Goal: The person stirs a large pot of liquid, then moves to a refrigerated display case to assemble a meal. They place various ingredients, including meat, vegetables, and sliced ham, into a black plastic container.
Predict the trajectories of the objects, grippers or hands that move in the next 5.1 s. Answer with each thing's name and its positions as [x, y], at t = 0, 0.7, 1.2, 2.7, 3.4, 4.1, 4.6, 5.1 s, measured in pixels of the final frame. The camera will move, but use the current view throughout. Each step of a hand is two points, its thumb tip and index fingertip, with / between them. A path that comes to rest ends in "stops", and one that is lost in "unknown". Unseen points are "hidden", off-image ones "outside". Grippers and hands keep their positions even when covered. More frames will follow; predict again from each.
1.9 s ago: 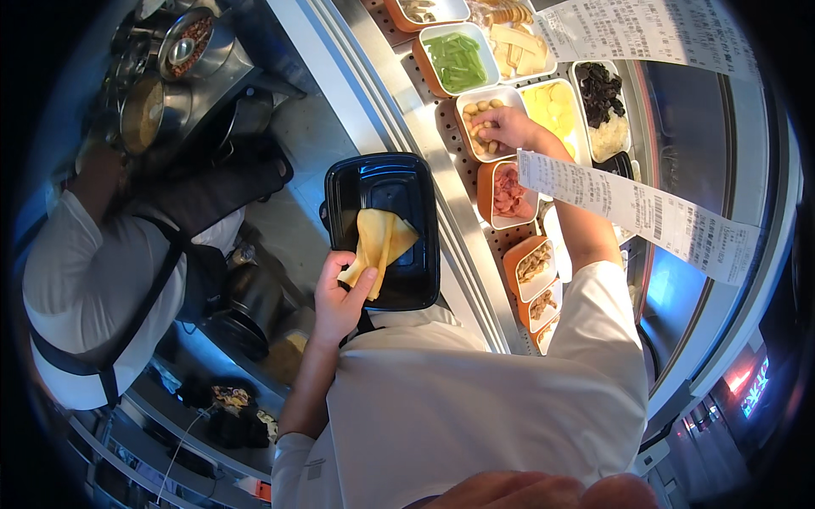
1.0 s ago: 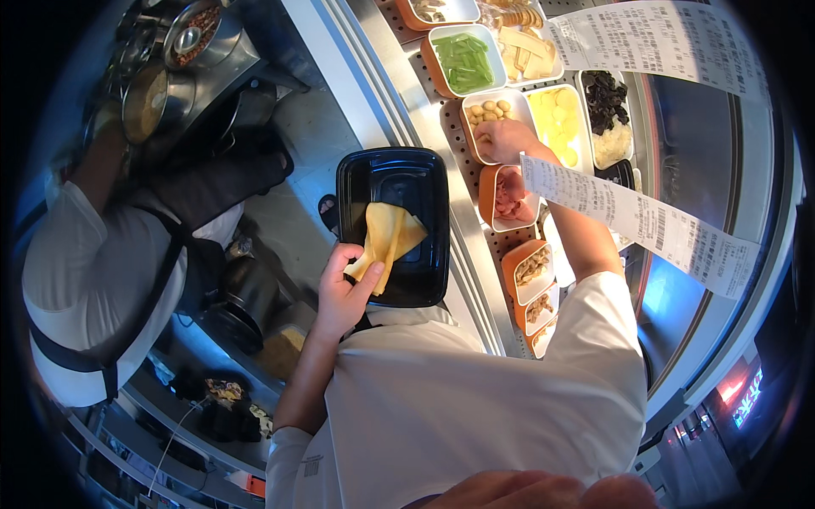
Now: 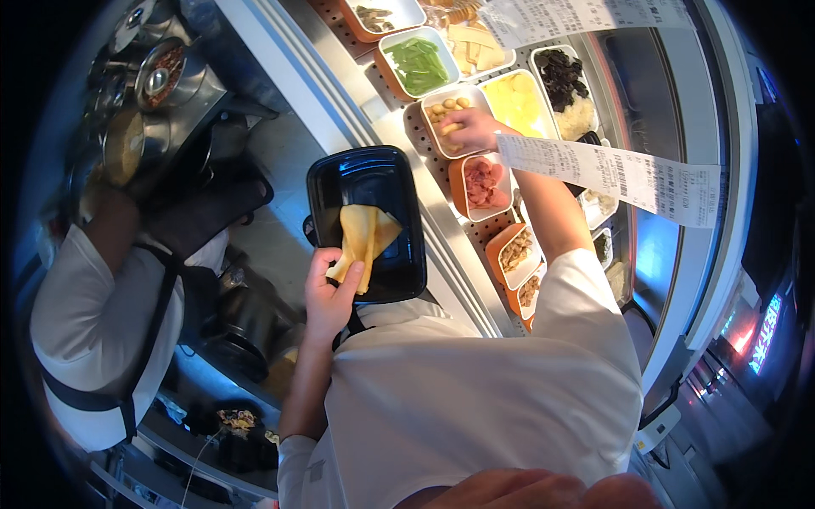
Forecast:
black plastic meal container: [367, 224] [391, 254] [352, 290] [314, 302] [328, 305] [376, 333] [353, 270] [347, 212]
folded yellow tofu sheet: [363, 239] [374, 264] [340, 301] [307, 313] [322, 317] [374, 344] [352, 283] [347, 227]
handful of pale rice cake sticks: [450, 127] [451, 270] [345, 257] [303, 270] [317, 275] [365, 310] [343, 233] [336, 171]
left hand: [359, 265]/[346, 261] [365, 283]/[355, 274] [328, 312]/[317, 306] [301, 328]/[291, 324] [316, 329]/[306, 328] [370, 357]/[361, 357] [347, 305]/[336, 303] [341, 255]/[329, 254]
right hand: [451, 139]/[444, 134] [468, 255]/[455, 240] [406, 313]/[399, 295] [479, 241]/[485, 241] [479, 244]/[484, 245] [468, 237]/[471, 228] [456, 119]/[456, 105] [436, 129]/[430, 116]

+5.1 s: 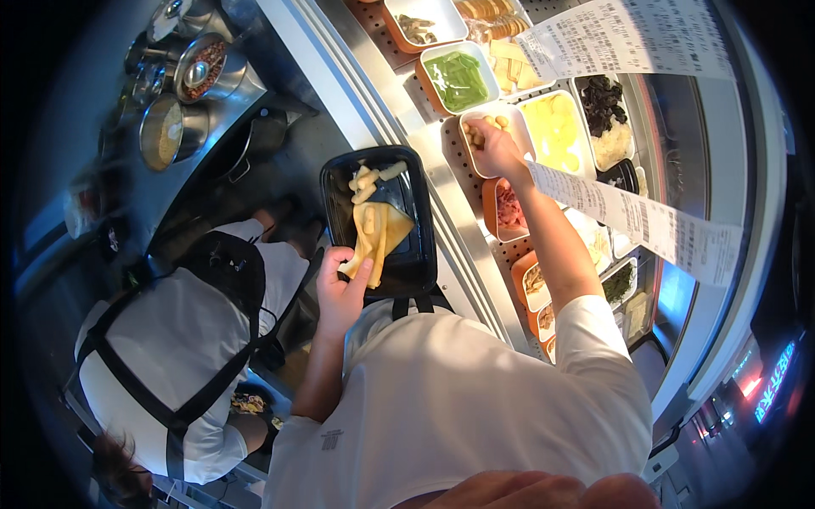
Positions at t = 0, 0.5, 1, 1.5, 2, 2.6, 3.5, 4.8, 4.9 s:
black plastic meal container: [378, 221] [389, 210] [394, 215] [422, 222] [442, 267] [448, 335] [366, 335] [369, 340] [379, 344]
folded yellow tofu sheet: [377, 235] [391, 224] [395, 230] [416, 236] [431, 279] [432, 343] [358, 343] [364, 351] [374, 355]
handful of pale rice cake sticks: [371, 179] [385, 168] [388, 173] [414, 181] [434, 232] [436, 307] [353, 302] [367, 315] [377, 319]
handful of peeled quail eggs: [481, 132] [477, 146] [478, 151] [515, 158] [528, 270] [447, 342] [367, 333] [372, 339] [382, 342]
left hand: [368, 263]/[356, 260] [378, 252]/[365, 249] [382, 255]/[371, 252] [405, 261]/[395, 258] [418, 298]/[410, 293] [426, 354]/[417, 354] [354, 354]/[344, 354] [356, 363]/[348, 364] [368, 366]/[360, 368]
right hand: [473, 144]/[468, 131] [467, 143]/[462, 138] [468, 131]/[463, 139] [550, 139]/[514, 138] [579, 252]/[527, 243] [511, 361]/[465, 341] [400, 376]/[402, 369] [437, 377]/[442, 369] [467, 364]/[475, 355]

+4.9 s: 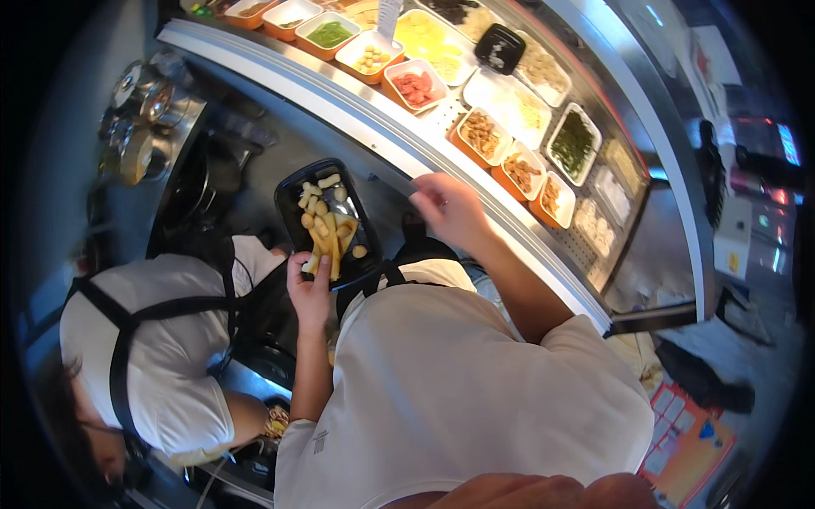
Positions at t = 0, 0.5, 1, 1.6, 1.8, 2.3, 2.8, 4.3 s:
black plastic meal container: [329, 223] [386, 205] [391, 179] [392, 170] [395, 171] [398, 170] [396, 173] [489, 155]
folded yellow tofu sheet: [329, 238] [393, 219] [397, 192] [396, 185] [399, 185] [401, 186] [398, 188] [475, 175]
handful of pale rice cake sticks: [315, 191] [368, 173] [368, 150] [367, 146] [369, 147] [372, 147] [369, 148] [467, 133]
handful of peeled quail eggs: [329, 215] [384, 192] [385, 169] [385, 161] [387, 162] [389, 162] [387, 164] [485, 140]
bunch of dark red meat slices: [418, 84] [406, 89] [417, 80] [414, 84] [408, 84] [405, 84] [403, 85] [486, 153]
left hand: [328, 256]/[320, 259] [389, 239]/[381, 241] [398, 213]/[387, 217] [396, 205]/[386, 206] [398, 205]/[388, 209] [401, 206]/[391, 207] [398, 208]/[388, 210] [478, 184]/[467, 183]
right hand: [420, 198]/[422, 185] [409, 99]/[401, 77] [414, 84]/[411, 76] [412, 73]/[414, 71] [408, 95]/[407, 70] [415, 88]/[414, 84] [403, 97]/[410, 92] [605, 129]/[615, 127]

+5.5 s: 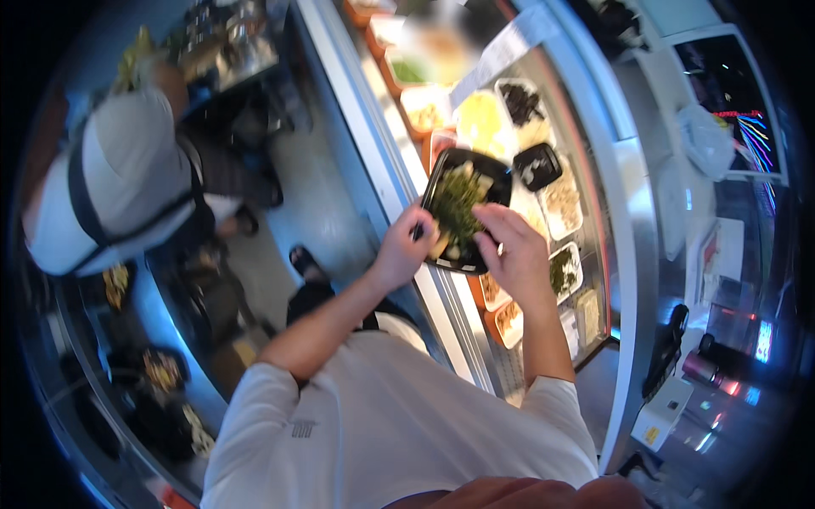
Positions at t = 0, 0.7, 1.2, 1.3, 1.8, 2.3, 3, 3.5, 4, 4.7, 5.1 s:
black plastic meal container: [465, 210] [288, 200] [271, 170] [275, 164] [307, 146] [308, 135] [280, 189] [233, 324] [215, 365] [233, 318] [300, 306]
folded yellow tofu sheet: [437, 242] [270, 237] [256, 212] [260, 203] hidden hidden hidden hidden [231, 385] [233, 346] [293, 338]
handful of pale rice cake sticks: [465, 172] [289, 160] [266, 136] [272, 128] hidden hidden hidden [217, 308] [193, 354] [224, 287] [296, 274]
handful of peeled quail eggs: hidden hidden hidden hidden hidden hidden hidden hidden hidden [248, 346] [314, 339]
clump of green seaweed strips: [458, 207] [245, 200] [223, 166] [227, 153] [267, 132] [271, 126] [238, 213] [210, 355] [190, 391] [219, 331] [293, 319]
black plastic takeout tray: [616, 23] [611, 17] outside outside [154, 26] [130, 65] outside [127, 342] [87, 273] hidden hidden
pile of black and white mushrooms: hidden [614, 21] outside outside [153, 27] [150, 99] hidden hidden hidden hidden hidden
left hand: [434, 233]/[427, 233] [267, 231]/[257, 229] [255, 207]/[246, 206] [259, 198]/[251, 197] [292, 180]/[287, 180] [293, 174]/[289, 177] [270, 214]/[265, 216] [240, 343]/[237, 345] [232, 389]/[229, 393] [228, 344]/[220, 349] [289, 334]/[280, 337]
right hand: [485, 234]/[480, 211] [638, 48]/[624, 35] outside outside [175, 14]/[178, 16] [153, 61]/[156, 57] outside [114, 313]/[115, 307] [77, 265]/[88, 252] [297, 322]/[310, 321] [367, 318]/[369, 306]

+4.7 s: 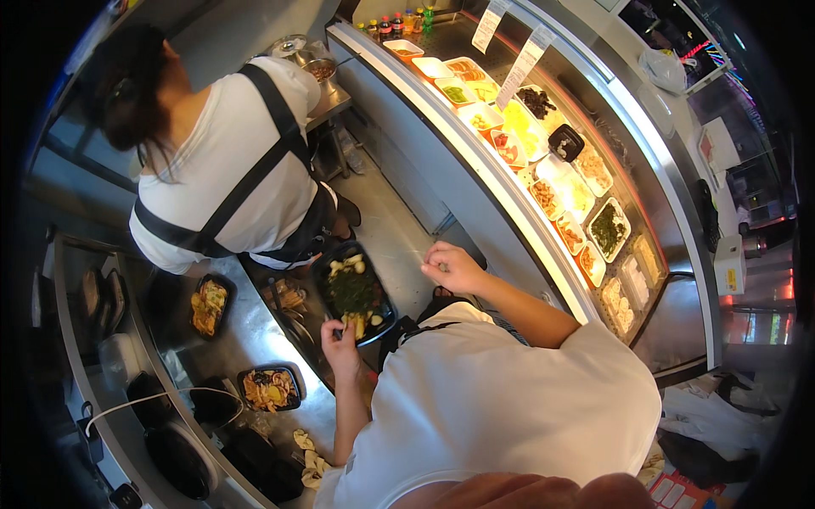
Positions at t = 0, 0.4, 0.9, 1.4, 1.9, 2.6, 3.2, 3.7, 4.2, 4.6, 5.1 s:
black plastic meal container: [355, 294] [421, 266] [465, 238] [456, 205] [435, 183] [435, 177] [459, 166] [465, 165] [482, 160] stops
folded yellow tofu sheet: [357, 323] [419, 298] [454, 263] [436, 227] [420, 207] [428, 198] [460, 187] [464, 185] [476, 179] stops
handful of pale rice cake sticks: [345, 265] [412, 239] [460, 210] [456, 177] [434, 154] [430, 151] [448, 142] [454, 140] [472, 136] [478, 141] [471, 138]
handful of peeled quail eggs: [373, 319] [438, 294] [465, 265] [453, 230] [437, 208] [448, 200] [477, 186] [480, 183] [489, 177] stops
clump of green seaweed strips: [353, 291] [418, 265] [462, 235] [453, 201] [433, 179] [432, 174] [457, 165] [463, 163] [479, 157] stops
bunch of pink ham slices: hidden hidden hidden hidden [503, 147] [503, 147] [497, 153] [498, 152] [523, 139] [485, 164] [480, 162]
left hand: [351, 324]/[343, 329] [413, 296]/[407, 299] [449, 263]/[444, 259] [440, 218]/[432, 206] [422, 201]/[415, 184] [436, 197]/[421, 182] [465, 186]/[448, 172] [469, 183]/[451, 169] [479, 176]/[460, 161] stops
right hand: [424, 274]/[434, 273] [480, 262]/[480, 250] [491, 251]/[498, 255] [485, 218]/[495, 223] [477, 194]/[479, 195] [525, 163]/[527, 158] [494, 154]/[501, 149] [501, 154]/[498, 147] [525, 146]/[520, 144] [522, 149]/[518, 140] [508, 158]/[505, 156]

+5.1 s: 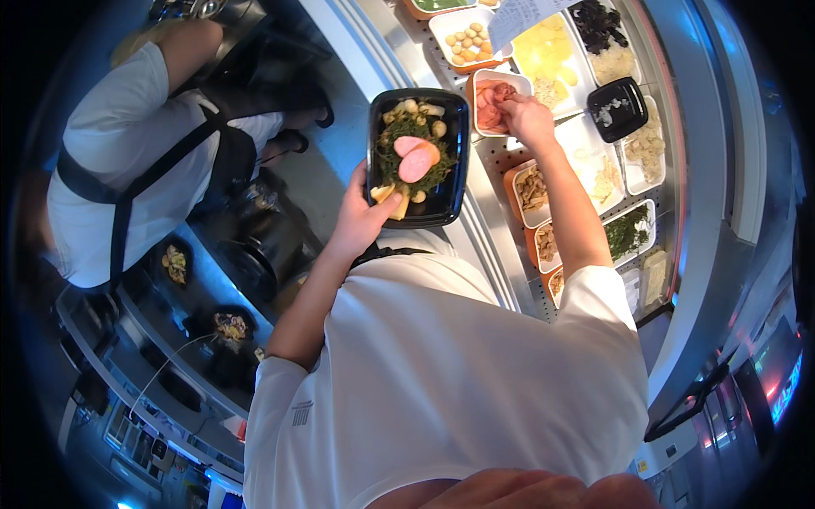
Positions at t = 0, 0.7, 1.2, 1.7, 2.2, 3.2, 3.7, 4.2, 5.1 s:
black plastic meal container: [418, 158] [439, 181] [452, 192] [459, 197] [471, 200] [475, 208] stops
folded yellow tofu sheet: [390, 200] [404, 213] [417, 225] [426, 230] [433, 233] stops
handful of pale rice cake sticks: [415, 108] [469, 143] [482, 156] [481, 155] [484, 158] [484, 164] [486, 161] stops
handful of peeled quail eggs: [418, 196] [431, 223] [441, 230] [448, 232] [453, 234] hidden hidden hidden hidden
clump of green seaweed strips: [411, 148] [446, 169] [459, 178] [466, 181] [471, 185] [476, 186] [482, 182] stops
bunch of pink ham slices: [415, 158] [431, 181] [445, 191] [455, 198] [465, 204] [472, 213] stops
single oval pink ham slice: [497, 109] [399, 178] [414, 190] [422, 198] [432, 201] [440, 205] [442, 202] stops
handful of brown meat strips: hidden [555, 208] [555, 208] [542, 182] [556, 195] [523, 223] [526, 219] [527, 215] [506, 190]
left hand: [398, 196]/[383, 160] [415, 212]/[420, 173] [426, 221]/[431, 184] [432, 224]/[431, 186] [442, 225]/[438, 186] [448, 229]/[449, 184] [447, 226]/[450, 183] [450, 226]/[455, 184] [448, 227]/[449, 182]
right hand: [508, 114]/[506, 107] [497, 229]/[507, 223] [535, 248]/[543, 245] [525, 173]/[544, 163] [553, 187]/[559, 181] [535, 201]/[533, 184] [547, 199]/[543, 182] [541, 197]/[544, 181] [563, 216]/[554, 197]

